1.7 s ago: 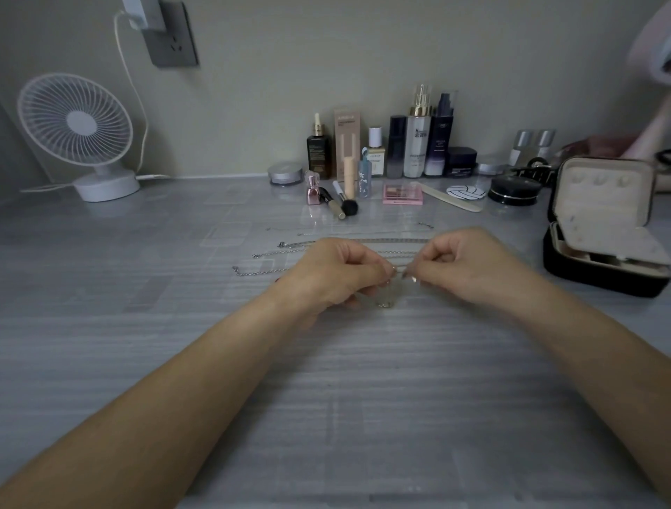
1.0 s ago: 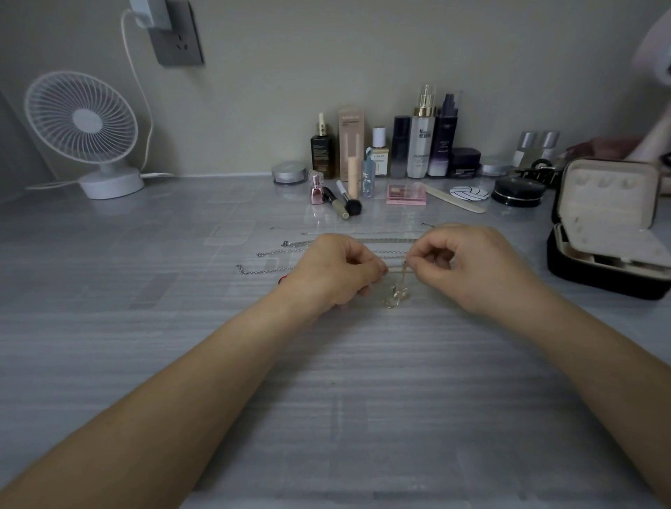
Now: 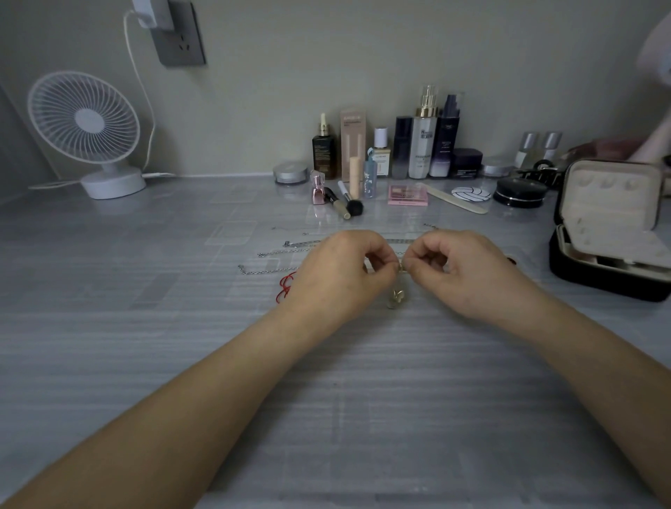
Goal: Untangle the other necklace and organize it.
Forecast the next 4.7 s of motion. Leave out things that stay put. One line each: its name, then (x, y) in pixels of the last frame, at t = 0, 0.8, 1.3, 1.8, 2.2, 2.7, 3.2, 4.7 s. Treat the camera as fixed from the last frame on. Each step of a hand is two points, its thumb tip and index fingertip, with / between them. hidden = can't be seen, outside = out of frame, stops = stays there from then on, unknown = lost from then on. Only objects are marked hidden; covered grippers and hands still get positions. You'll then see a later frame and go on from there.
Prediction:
gold chain necklace: (399, 282) (404, 273) (400, 259) (399, 253) (403, 243) (419, 245) (436, 257) (416, 259)
left hand: (399, 264)/(399, 268) (402, 252)/(404, 255) (370, 236)/(371, 237) (374, 245)/(373, 243) (355, 241)/(351, 241) (357, 235)/(349, 235) (353, 230)/(345, 239) (405, 248)/(405, 261)
right hand: (398, 260)/(400, 268) (404, 256)/(406, 256) (409, 266)/(412, 265) (418, 247)/(420, 243) (433, 245)/(447, 239) (448, 237)/(446, 220) (439, 240)/(437, 224) (428, 215)/(405, 228)

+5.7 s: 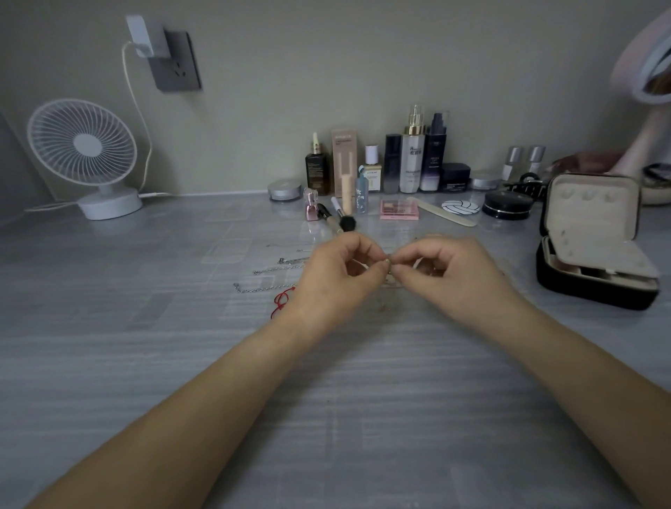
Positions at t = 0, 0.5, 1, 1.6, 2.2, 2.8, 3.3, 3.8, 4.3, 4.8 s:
gold chain necklace: (390, 275) (386, 281) (380, 273) (381, 293) (397, 279) (393, 283) (381, 291) (375, 293) (379, 284) (387, 289)
left hand: (389, 262)/(387, 263) (379, 270)/(381, 259) (372, 252)/(383, 243) (359, 232)/(361, 228) (403, 291)/(402, 282) (382, 258)/(379, 268) (390, 257)/(383, 275) (389, 255)/(385, 270) (383, 251)/(381, 261) (381, 235)/(383, 251)
right hand: (386, 270)/(382, 266) (390, 271)/(387, 273) (385, 268)/(389, 275) (386, 289)/(389, 288) (393, 271)/(391, 272) (402, 275)/(401, 278) (381, 275)/(377, 272) (374, 284)/(370, 275) (373, 280)/(379, 280) (389, 275)/(392, 281)

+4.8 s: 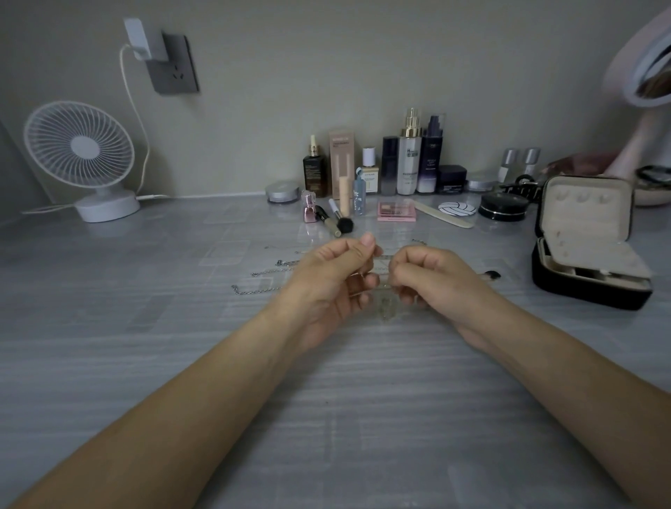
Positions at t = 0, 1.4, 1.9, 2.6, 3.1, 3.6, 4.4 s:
gold chain necklace: (385, 291) (391, 289) (394, 287) (388, 277) (381, 278) (398, 279) (396, 280)
left hand: (378, 237)/(381, 253) (388, 260)/(396, 277) (395, 285)/(399, 284) (375, 255)/(379, 260) (375, 256)/(380, 257) (397, 282)/(399, 285) (400, 280)/(398, 281)
right hand: (386, 276)/(389, 282) (389, 252)/(392, 256) (392, 248)/(396, 251) (396, 245)/(400, 253) (386, 258)/(393, 271) (403, 242)/(403, 251) (407, 238)/(404, 249)

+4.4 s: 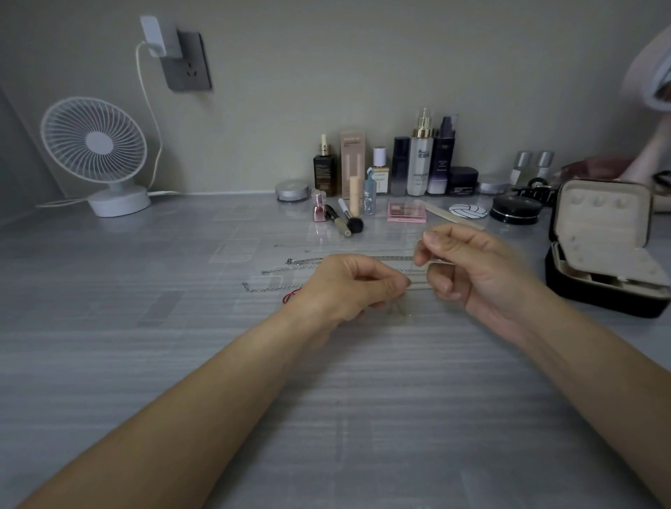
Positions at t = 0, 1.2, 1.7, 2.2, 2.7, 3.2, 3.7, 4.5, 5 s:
gold chain necklace: (410, 281) (396, 295) (399, 294) (403, 299) (402, 297) (394, 300) (398, 303) (394, 299) (395, 292)
left hand: (413, 282)/(411, 283) (397, 282)/(395, 293) (392, 290)/(394, 293) (390, 296)/(393, 300) (391, 288)/(391, 290) (391, 292)/(392, 296) (391, 294)/(391, 297) (386, 288)/(387, 291) (385, 292)/(386, 290)
right hand: (423, 239)/(419, 250) (394, 288)/(391, 289) (400, 288)/(403, 290) (409, 283)/(410, 286) (409, 283)/(410, 286) (389, 292)/(389, 292) (396, 292)/(396, 294) (391, 286)/(393, 287) (397, 279)/(398, 282)

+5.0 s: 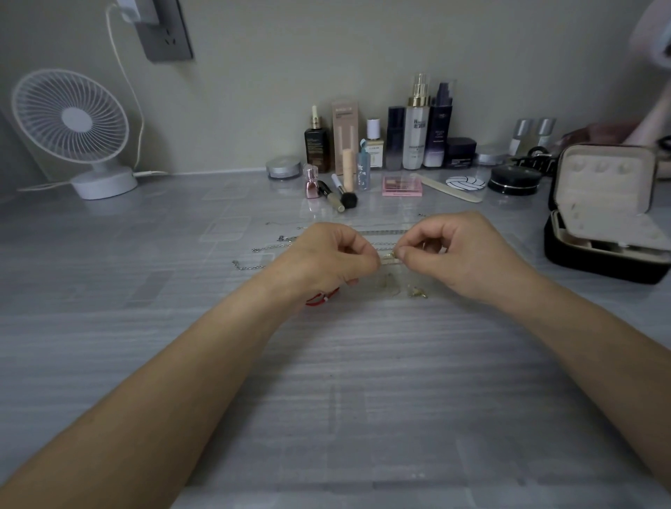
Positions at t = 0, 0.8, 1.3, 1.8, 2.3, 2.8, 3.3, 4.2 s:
gold chain necklace: (389, 264) (391, 262) (392, 256) (401, 254) (394, 257) (399, 259) (395, 262) (404, 245)
left hand: (379, 264)/(379, 262) (384, 258)/(384, 261) (379, 234)/(384, 255) (397, 254)/(395, 255) (390, 254)/(386, 251) (392, 270)/(390, 270) (388, 251)/(385, 249) (376, 250)/(375, 247)
right hand: (390, 251)/(391, 253) (391, 253)/(389, 253) (391, 248)/(393, 248) (401, 238)/(396, 248) (387, 249)/(392, 258) (396, 238)/(394, 246) (388, 246)/(393, 262) (415, 215)/(414, 222)

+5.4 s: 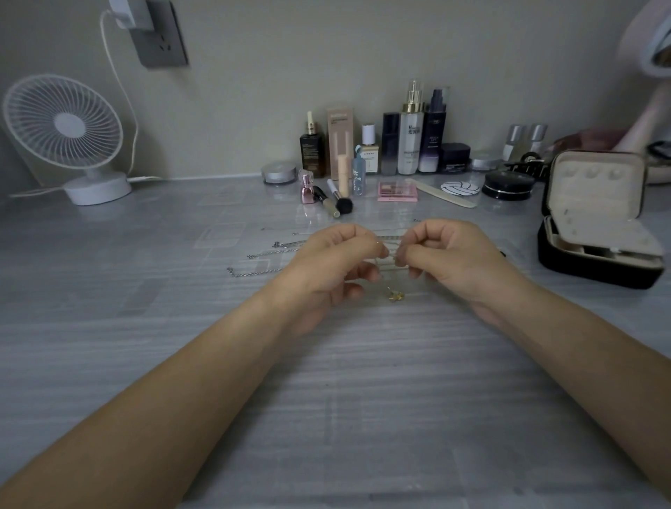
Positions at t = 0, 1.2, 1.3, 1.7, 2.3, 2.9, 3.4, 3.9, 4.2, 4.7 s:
gold chain necklace: (387, 265) (394, 256) (393, 256) (389, 258) (393, 263) (392, 255) (394, 248) (395, 255) (390, 259) (401, 257)
left hand: (383, 250)/(381, 249) (392, 260)/(390, 267) (387, 254)/(387, 260) (383, 249)/(380, 254) (371, 235)/(368, 238) (376, 237)/(376, 255) (351, 233)/(358, 243) (393, 255)/(390, 244) (390, 247)/(393, 252) (392, 257)/(397, 263)
right hand: (394, 256)/(395, 252) (406, 227)/(405, 231) (408, 231)/(405, 236) (406, 229)/(420, 229) (398, 269)/(394, 247) (396, 251)/(397, 252) (398, 239)/(397, 243) (393, 237)/(390, 242) (393, 236)/(392, 237) (402, 227)/(406, 228)

